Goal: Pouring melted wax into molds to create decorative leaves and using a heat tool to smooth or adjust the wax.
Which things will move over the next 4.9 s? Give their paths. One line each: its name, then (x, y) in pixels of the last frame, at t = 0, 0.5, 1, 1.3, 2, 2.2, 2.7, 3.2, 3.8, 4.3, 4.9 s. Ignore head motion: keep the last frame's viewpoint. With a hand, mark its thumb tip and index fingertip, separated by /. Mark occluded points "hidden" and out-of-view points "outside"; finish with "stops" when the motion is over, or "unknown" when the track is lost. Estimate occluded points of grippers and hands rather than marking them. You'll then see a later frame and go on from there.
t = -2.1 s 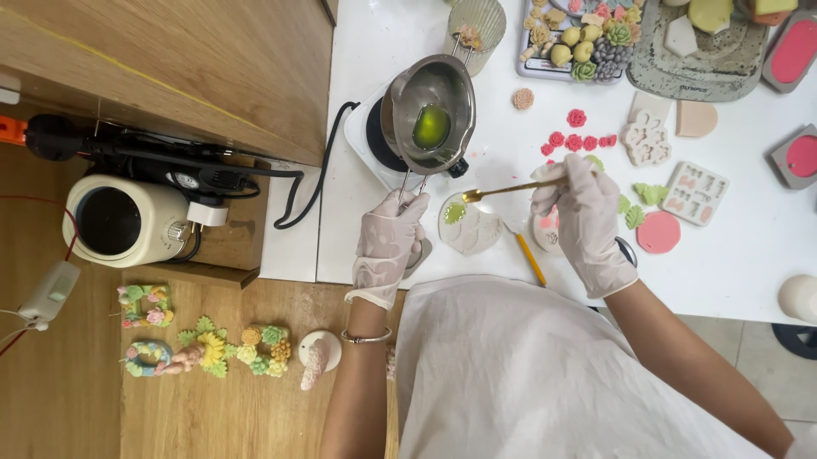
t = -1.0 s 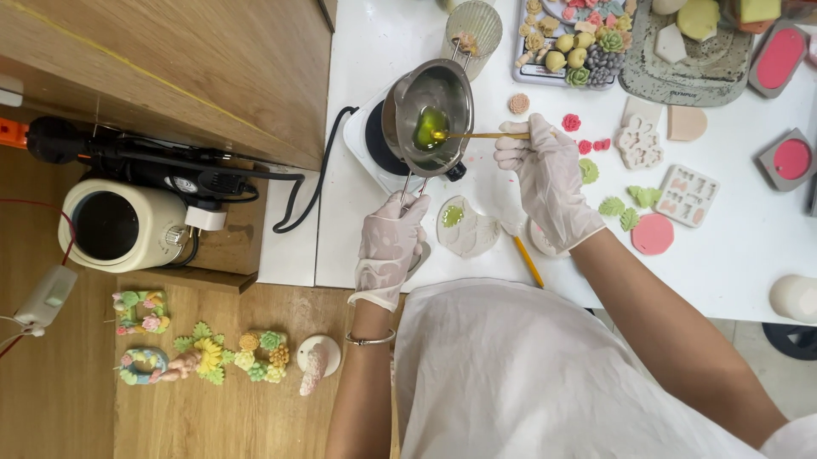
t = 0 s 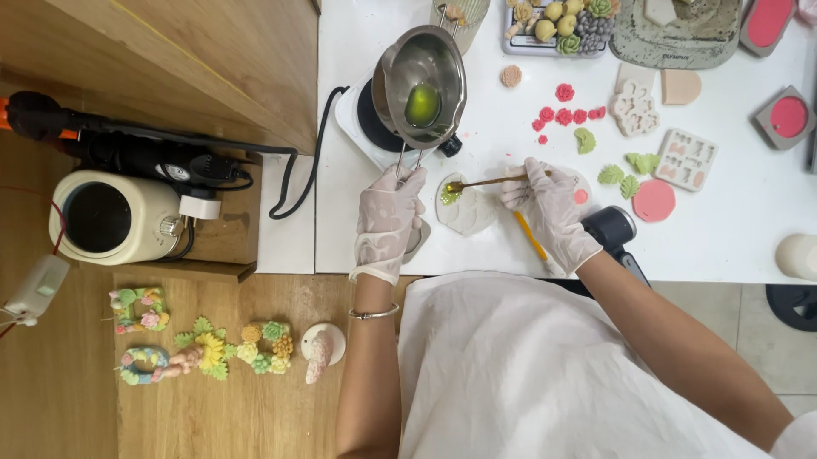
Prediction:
steel melting pot with wire handle: (421, 87) (419, 91) (417, 93) (418, 94) (420, 86) (421, 86) (420, 87) (406, 89) stops
long gold spoon: (499, 180) (506, 176) (491, 183) (490, 183) (493, 102) (478, 102) (478, 104) (509, 160) (508, 175) (508, 173) (499, 172)
right hand: (532, 160)/(515, 174) (537, 157)/(519, 169) (507, 175)/(495, 180) (505, 180)/(492, 181) (550, 82)/(521, 95) (522, 78)/(498, 92) (532, 80)/(502, 97) (558, 136)/(530, 152) (541, 156)/(522, 169) (536, 153)/(520, 166) (518, 148)/(505, 163)

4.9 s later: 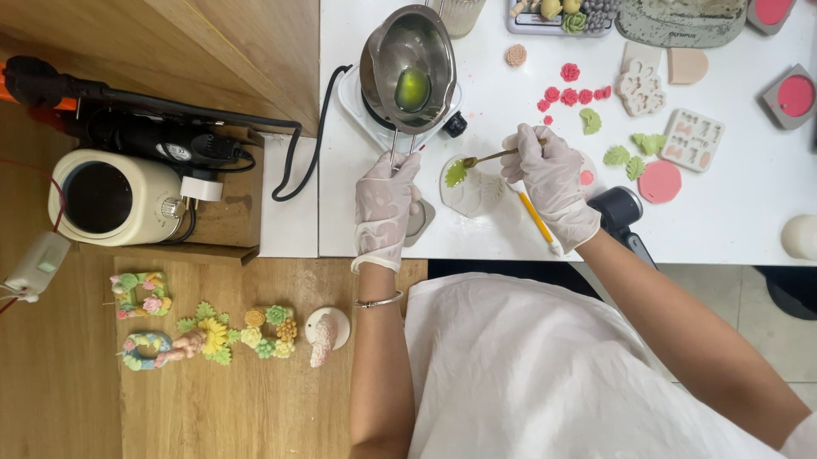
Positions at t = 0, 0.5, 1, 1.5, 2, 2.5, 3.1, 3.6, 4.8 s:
long gold spoon: (503, 153) (496, 76) (474, 81) (485, 95) (526, 166) (522, 176) (512, 178) (529, 129) (522, 139)
right hand: (522, 128)/(509, 145) (570, 48)/(530, 65) (512, 51)/(486, 71) (543, 66)/(507, 87) (569, 148)/(546, 159) (560, 154)/(544, 164) (538, 164)/(522, 172) (578, 103)/(556, 119) (575, 115)/(546, 132)

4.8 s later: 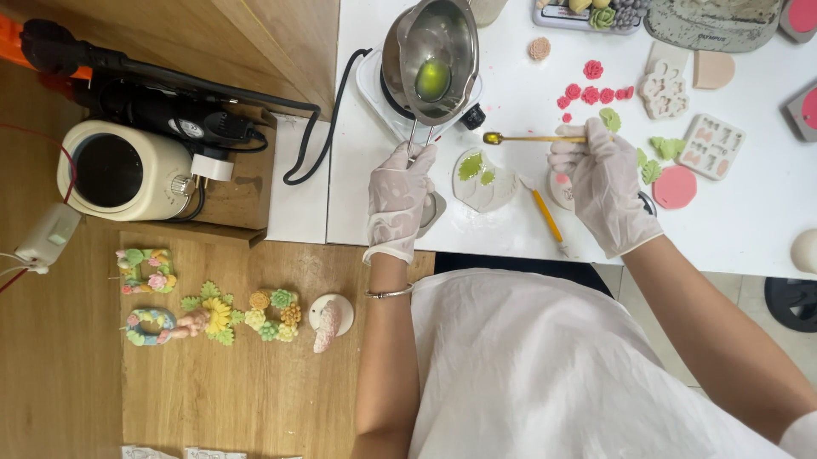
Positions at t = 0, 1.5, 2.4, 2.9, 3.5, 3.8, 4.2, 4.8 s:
long gold spoon: (541, 139) (562, 142) (489, 90) (552, 142) (549, 193) (547, 192) (538, 115) (487, 86)
right hand: (599, 117)/(566, 133) (617, 119)/(590, 137) (538, 65)/(507, 83) (610, 120)/(576, 136) (590, 179)/(569, 186) (579, 182)/(560, 190) (587, 93)/(559, 108) (525, 61)/(503, 76)

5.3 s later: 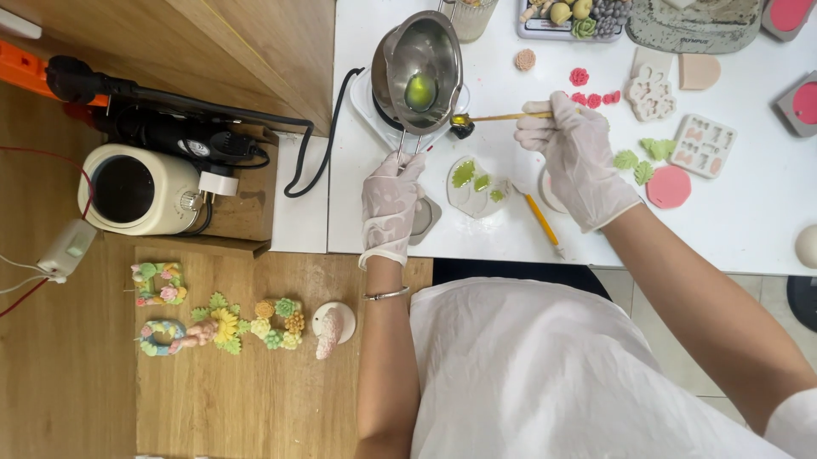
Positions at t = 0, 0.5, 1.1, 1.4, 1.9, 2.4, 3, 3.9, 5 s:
long gold spoon: (508, 117) (543, 189) (546, 193) (553, 187) (499, 93) (474, 96) (527, 141) (557, 188) (561, 175)
right hand: (563, 91)/(531, 110) (589, 166)/(568, 178) (579, 176)/(566, 185) (587, 172)/(571, 182) (550, 72)/(526, 86) (517, 72)/(493, 90) (583, 121)/(557, 138) (594, 174)/(573, 184) (588, 165)/(573, 174)

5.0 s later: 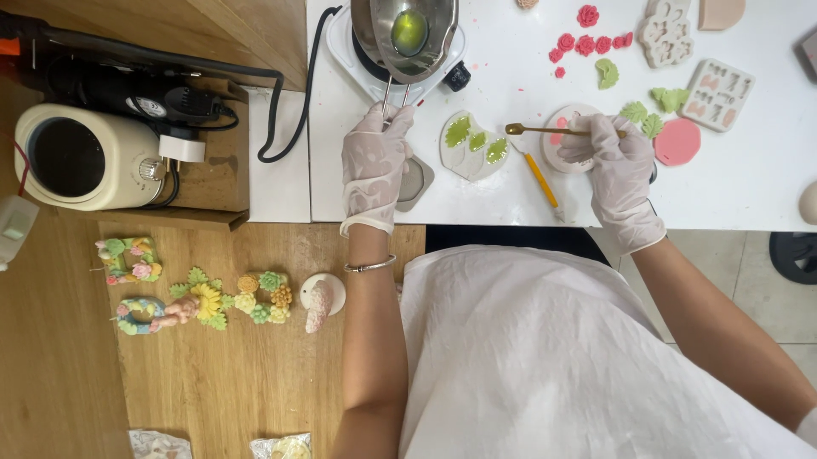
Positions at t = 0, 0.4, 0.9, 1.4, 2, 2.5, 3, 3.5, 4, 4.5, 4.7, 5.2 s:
steel melting pot with wire handle: (407, 22) (409, 14) (413, 13) (408, 17) (409, 25) (402, 11) outside outside outside outside outside outside
long gold spoon: (563, 131) (549, 48) (479, 28) (543, 94) (560, 147) (562, 102) (476, 13) outside outside (415, 0) (421, 8) (399, 11)
left hand: (411, 113)/(413, 122) (413, 112)/(415, 122) (415, 113)/(416, 123) (412, 113)/(416, 121) (414, 113)/(415, 123) (409, 110)/(411, 122) (407, 102)/(410, 113) (405, 100)/(412, 111) (404, 100)/(411, 110) (401, 87)/(409, 105) (406, 87)/(415, 105) (385, 134)/(330, 112)
right hand: (594, 119)/(576, 130) (626, 15)/(593, 39) outside/(496, 16) (605, 62)/(573, 83) (606, 124)/(586, 135) (631, 77)/(595, 96) outside outside outside (458, 21)/(445, 15) (466, 32)/(456, 17) (584, 165)/(573, 163)

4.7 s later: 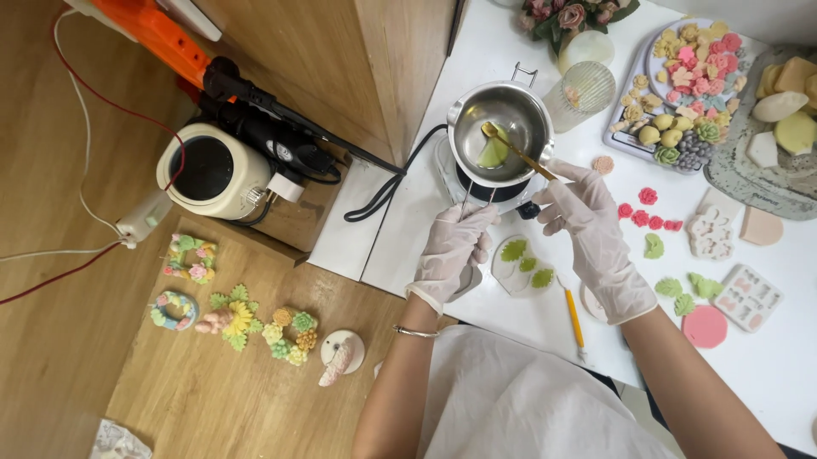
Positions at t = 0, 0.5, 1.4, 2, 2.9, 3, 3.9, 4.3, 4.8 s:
steel melting pot with wire handle: (500, 133) (483, 130) stops
long gold spoon: (521, 154) (503, 152) stops
black handheld blower tool: (656, 412) (671, 385) (679, 370) (754, 397) outside outside outside (663, 425) (659, 373)
left hand: (493, 207)/(494, 222) (464, 236)/(428, 205) (579, 371)/(545, 339) (657, 408)/(623, 384) (644, 441)/(606, 441) (657, 447)/(618, 445) (673, 323)/(648, 295) (635, 344)/(628, 322) (526, 315)/(544, 336)
right hand: (555, 187)/(548, 172) (622, 319)/(611, 314) (621, 391)/(669, 369) (652, 387)/(656, 382) outside outside (666, 389)/(624, 373) (621, 415)/(599, 401) (623, 386)/(646, 381)

